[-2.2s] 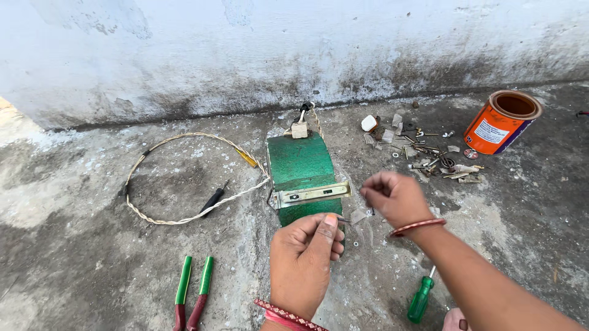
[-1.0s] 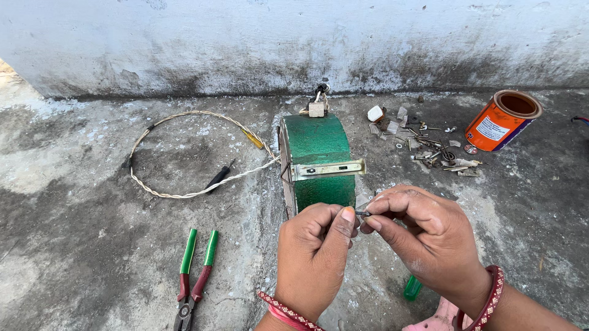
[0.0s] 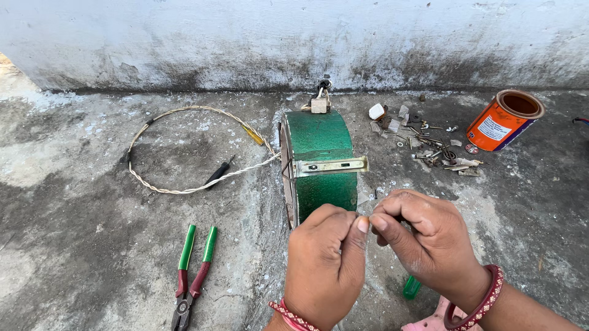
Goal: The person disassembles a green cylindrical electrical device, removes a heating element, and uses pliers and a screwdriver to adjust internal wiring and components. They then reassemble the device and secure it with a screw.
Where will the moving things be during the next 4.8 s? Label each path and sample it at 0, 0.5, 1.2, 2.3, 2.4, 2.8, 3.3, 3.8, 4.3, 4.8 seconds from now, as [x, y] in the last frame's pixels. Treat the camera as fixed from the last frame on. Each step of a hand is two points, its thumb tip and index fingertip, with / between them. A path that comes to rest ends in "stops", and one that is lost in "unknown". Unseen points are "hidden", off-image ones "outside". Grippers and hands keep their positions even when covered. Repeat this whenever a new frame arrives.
left hand: [364, 222]/[366, 230] [368, 226]/[362, 236] [366, 231]/[358, 224] [371, 237]/[364, 229] [368, 234]/[362, 227] [371, 235]/[363, 228] [370, 234]/[362, 225] [369, 235]/[361, 225] [370, 232]/[363, 225] [366, 230]/[362, 230]
right hand: [372, 221]/[375, 222] [381, 222]/[375, 212] [378, 225]/[376, 218] [377, 219]/[382, 240] [385, 210]/[375, 224] [381, 225]/[384, 232] [379, 235]/[379, 222] stops

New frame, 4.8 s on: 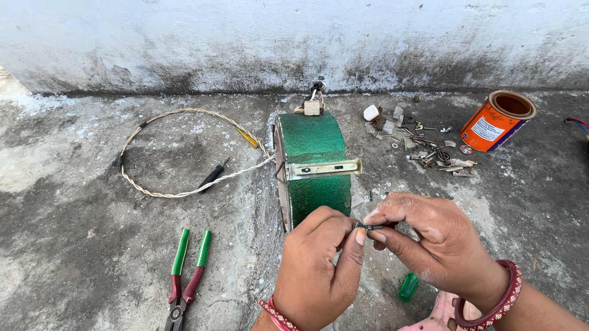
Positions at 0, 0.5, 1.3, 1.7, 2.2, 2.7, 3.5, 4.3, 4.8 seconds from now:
small metal bolt: [368, 226] [367, 228] [371, 237] [374, 234] [376, 240] [375, 240] [371, 239] [375, 248] [374, 246]
small metal nut: [369, 227] [369, 229] [373, 236] [373, 234] [375, 240] [374, 241] [372, 238] hidden hidden
left hand: [359, 235]/[356, 234] [369, 243]/[360, 234] [371, 250]/[354, 244] [371, 250]/[357, 245] [375, 255]/[359, 249] [376, 256]/[360, 249] [370, 255]/[355, 249] [376, 259]/[361, 251] [375, 256]/[360, 250]
right hand: [376, 237]/[373, 222] [380, 236]/[377, 228] [389, 235]/[379, 237] [385, 238]/[376, 229] [395, 229]/[377, 236] [403, 241]/[388, 236] [391, 238]/[379, 235] [380, 241]/[382, 245] [382, 236]/[380, 246]

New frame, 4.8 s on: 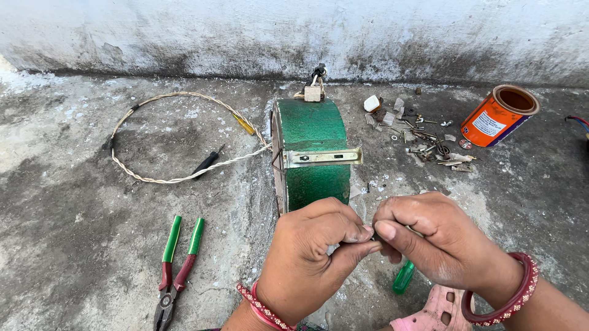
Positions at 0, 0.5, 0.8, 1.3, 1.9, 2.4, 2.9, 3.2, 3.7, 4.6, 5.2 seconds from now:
small metal bolt: [375, 237] [373, 235] [381, 230] [381, 231] [383, 230] [380, 227] [380, 225] [369, 221] [372, 222] [375, 221] [379, 222]
left hand: [375, 248]/[360, 241] [373, 245]/[361, 238] [372, 243]/[360, 235] [371, 243]/[359, 234] [372, 243]/[364, 231] [369, 238]/[364, 227] [367, 233]/[363, 224] [365, 231]/[356, 225] [370, 232]/[361, 228] [366, 232]/[356, 227] [370, 233]/[360, 227]
right hand: [383, 228]/[379, 238] [384, 236]/[379, 229] [404, 212]/[381, 219] [390, 248]/[384, 228] [390, 240]/[384, 224] [393, 242]/[383, 217] [384, 238]/[381, 221] [381, 230]/[384, 218] [383, 227]/[381, 230] [388, 232]/[378, 210] [382, 237]/[376, 225]

